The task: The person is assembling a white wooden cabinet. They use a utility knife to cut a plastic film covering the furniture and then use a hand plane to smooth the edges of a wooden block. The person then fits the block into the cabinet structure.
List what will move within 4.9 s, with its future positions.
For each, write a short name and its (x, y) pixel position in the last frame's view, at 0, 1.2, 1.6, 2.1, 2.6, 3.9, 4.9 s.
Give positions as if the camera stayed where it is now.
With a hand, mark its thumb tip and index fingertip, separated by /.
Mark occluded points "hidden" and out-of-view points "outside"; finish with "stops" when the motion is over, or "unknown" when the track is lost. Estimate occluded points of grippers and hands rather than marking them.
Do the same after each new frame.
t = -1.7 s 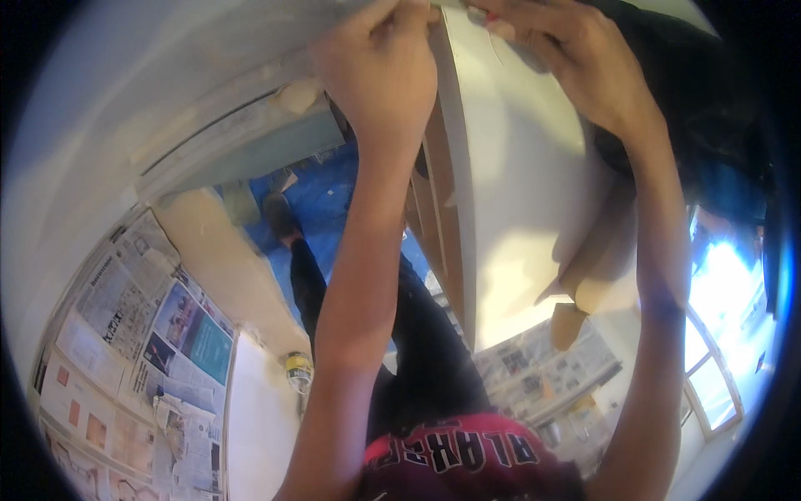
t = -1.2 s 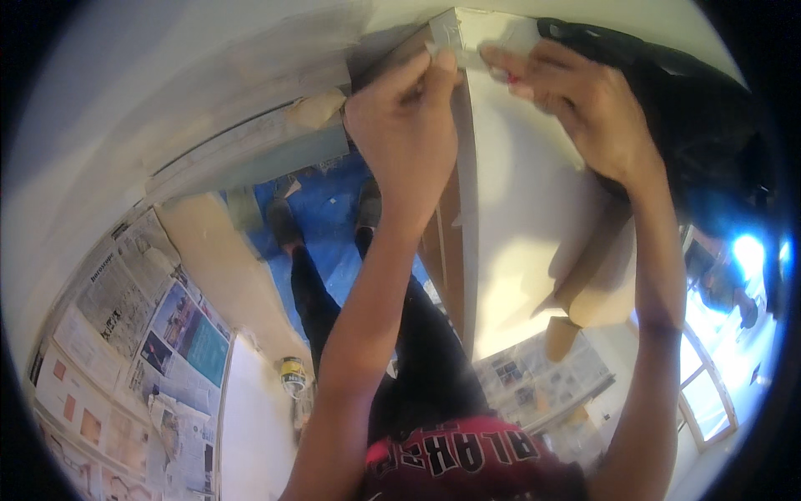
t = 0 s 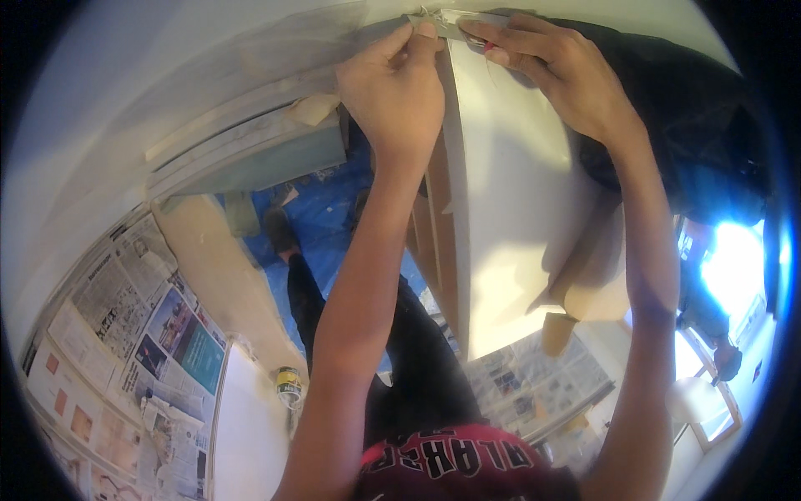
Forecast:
red and black utility knife: (478, 44) (495, 51) (502, 46) (502, 49) (502, 52) (504, 66) (591, 312)
left hand: (427, 30)/(430, 34) (433, 32)/(426, 30) (447, 27)/(434, 26) (450, 30)/(439, 29) (446, 32)/(435, 33) (457, 18)/(446, 22) (402, 17)/(398, 13)
right hand: (495, 57)/(468, 26) (516, 60)/(482, 27) (528, 61)/(493, 30) (520, 64)/(492, 35) (522, 63)/(494, 31) (518, 73)/(502, 43) (612, 320)/(591, 272)

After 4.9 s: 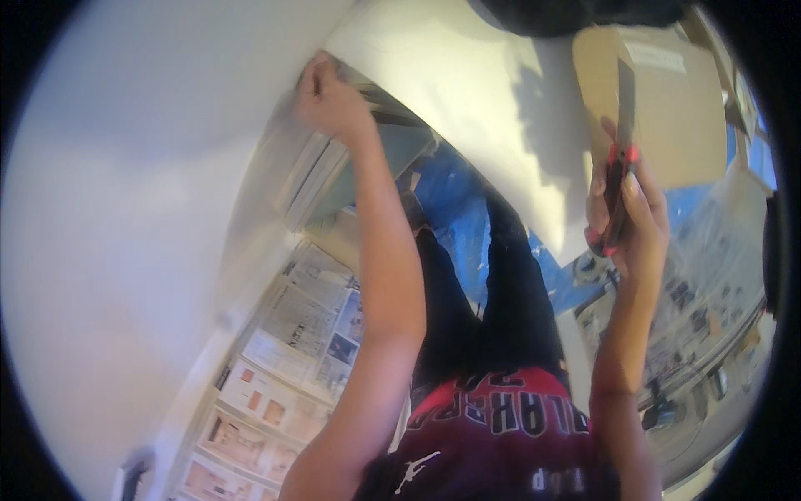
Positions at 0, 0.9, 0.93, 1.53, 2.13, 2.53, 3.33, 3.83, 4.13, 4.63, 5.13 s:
red and black utility knife: (619, 173) (528, 338) (525, 336) (572, 274) (584, 242) (576, 228) (576, 220) (568, 213) (571, 222) (564, 241) (539, 246)
left hand: (320, 62)/(322, 55) (468, 174)/(405, 127) (475, 190)/(423, 147) (521, 259)/(538, 243) (423, 133)/(385, 130) (422, 129)/(400, 124) (332, 95)/(306, 83) (360, 98)/(349, 75) (413, 145)/(407, 98) (467, 154)/(478, 133) (536, 230)/(542, 208)
right hand: (636, 173)/(610, 128) (536, 345)/(548, 322) (536, 342)/(547, 320) (576, 280)/(585, 262) (580, 250)/(607, 236) (567, 220)/(600, 223) (577, 217)/(605, 220) (569, 214)/(600, 210) (559, 217)/(589, 207) (553, 240)/(576, 226) (546, 247)/(550, 235)

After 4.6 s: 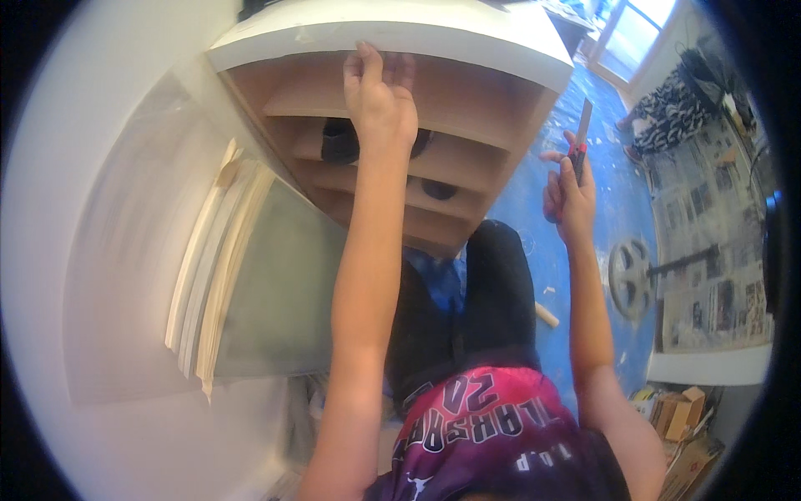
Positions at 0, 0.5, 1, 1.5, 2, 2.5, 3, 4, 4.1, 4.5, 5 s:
red and black utility knife: (577, 157) (580, 263) (626, 207) (623, 202) (608, 225) (556, 266) (531, 304) (513, 327) stops
left hand: (365, 44)/(369, 43) (507, 72)/(491, 62) (411, 48)/(419, 48) (312, 51)/(317, 38) (253, 60)/(268, 40) (500, 78)/(500, 53) (479, 79)/(476, 51) (354, 59)/(369, 7) (359, 44)/(363, 3) (357, 34)/(365, 2) (282, 12)/outside
right hand: (566, 159)/(568, 136) (581, 252)/(573, 242) (613, 215)/(614, 189) (619, 190)/(615, 162) (602, 219)/(600, 192) (548, 268)/(551, 259) (524, 311)/(529, 304) (511, 334)/(518, 324) (513, 333)/(519, 323) (520, 313)/(525, 297) (527, 298)/(532, 286)

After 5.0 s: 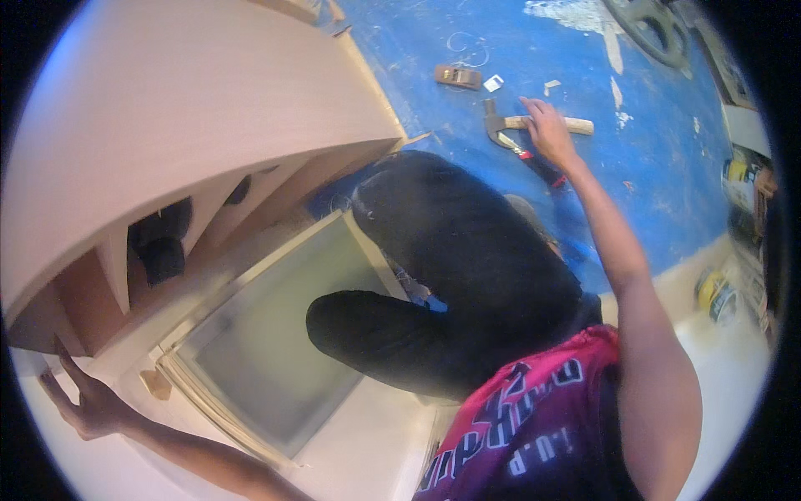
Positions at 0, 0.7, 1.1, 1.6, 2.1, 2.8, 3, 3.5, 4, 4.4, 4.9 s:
small wooden hand plane: (458, 78) (449, 79) (486, 64) (510, 26) (231, 311) (180, 355) (145, 330) (90, 309) (56, 276) (52, 261) (47, 360)
curly white shaving: (467, 49) hidden hidden hidden (300, 231) (245, 414) (262, 357) (281, 309) stops
left hand: (55, 355)/(46, 370) (69, 343)/(43, 349) (96, 360)/(72, 369) (87, 339)/(68, 357) (119, 382)/(98, 371) (227, 431)/(215, 411) (266, 413)/(246, 391) (154, 439)/(138, 428) (70, 363)/(62, 338) (72, 368)/(61, 336) (72, 369)/(61, 338)
right hand: (529, 118)/(524, 98) (460, 93)/(453, 64) (482, 67)/(477, 50) (522, 4)/outside (230, 354)/(209, 221) (178, 378)/(153, 290) (149, 352)/(122, 264) (117, 331)/(95, 272) (59, 316)/(65, 191) (32, 288)/(46, 171) (71, 398)/(45, 317)

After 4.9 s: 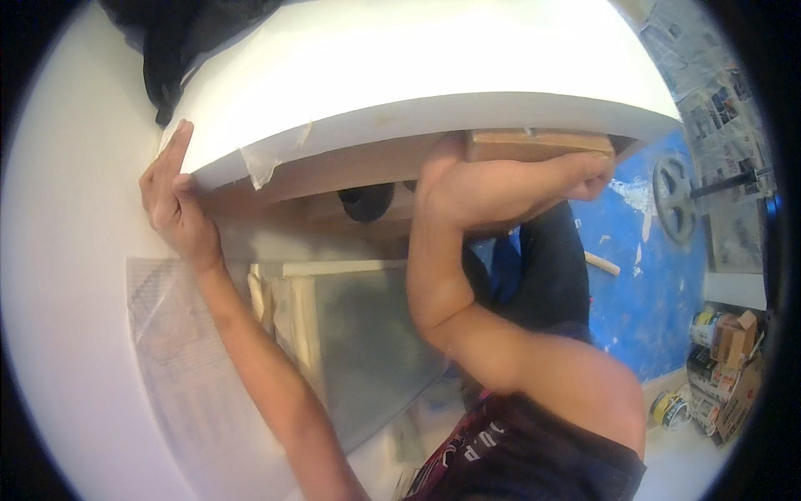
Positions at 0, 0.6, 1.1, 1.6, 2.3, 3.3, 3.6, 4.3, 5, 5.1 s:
small wooden hand plane: (538, 145) (425, 156) (446, 152) (372, 160) (356, 147) (433, 122) (456, 133) (417, 140) (307, 161) (299, 166)
left hand: (187, 168)/(189, 124) (185, 166)/(193, 125) (178, 169)/(189, 130) (192, 166)/(189, 134) (171, 165)/(190, 125) (387, 178)/(389, 124) (399, 175)/(406, 106) (360, 178)/(373, 121) (262, 196)/(287, 137) (259, 204)/(282, 138)
right hand: (535, 199)/(552, 138) (403, 224)/(448, 149) (372, 222)/(419, 144) (345, 214)/(400, 143) (375, 148)/(413, 105) (655, 108)/(660, 66) (624, 103)/(661, 60) (642, 122)/(668, 80) (670, 117)/(672, 69) (668, 112)/(669, 67)

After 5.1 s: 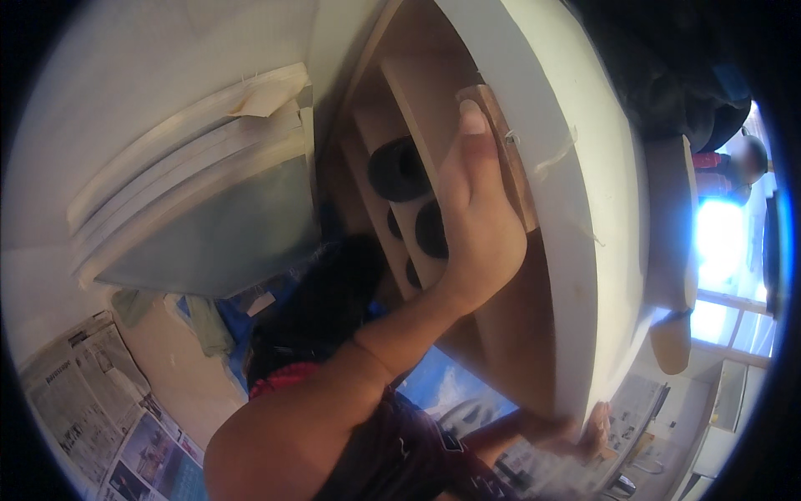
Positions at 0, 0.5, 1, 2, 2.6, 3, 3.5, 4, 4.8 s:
small wooden hand plane: (504, 157) (508, 160) (501, 141) (488, 96) (461, 42) (496, 110) (489, 106) (469, 64) (523, 226)
left hand: (472, 115)/(518, 120) (467, 120)/(512, 116) (459, 105)/(493, 99) (446, 58)/(500, 70) (416, 21)/(466, 36) (466, 78)/(492, 77) (460, 62)/(491, 78) (419, 16)/(481, 40) (485, 192)/(512, 170)

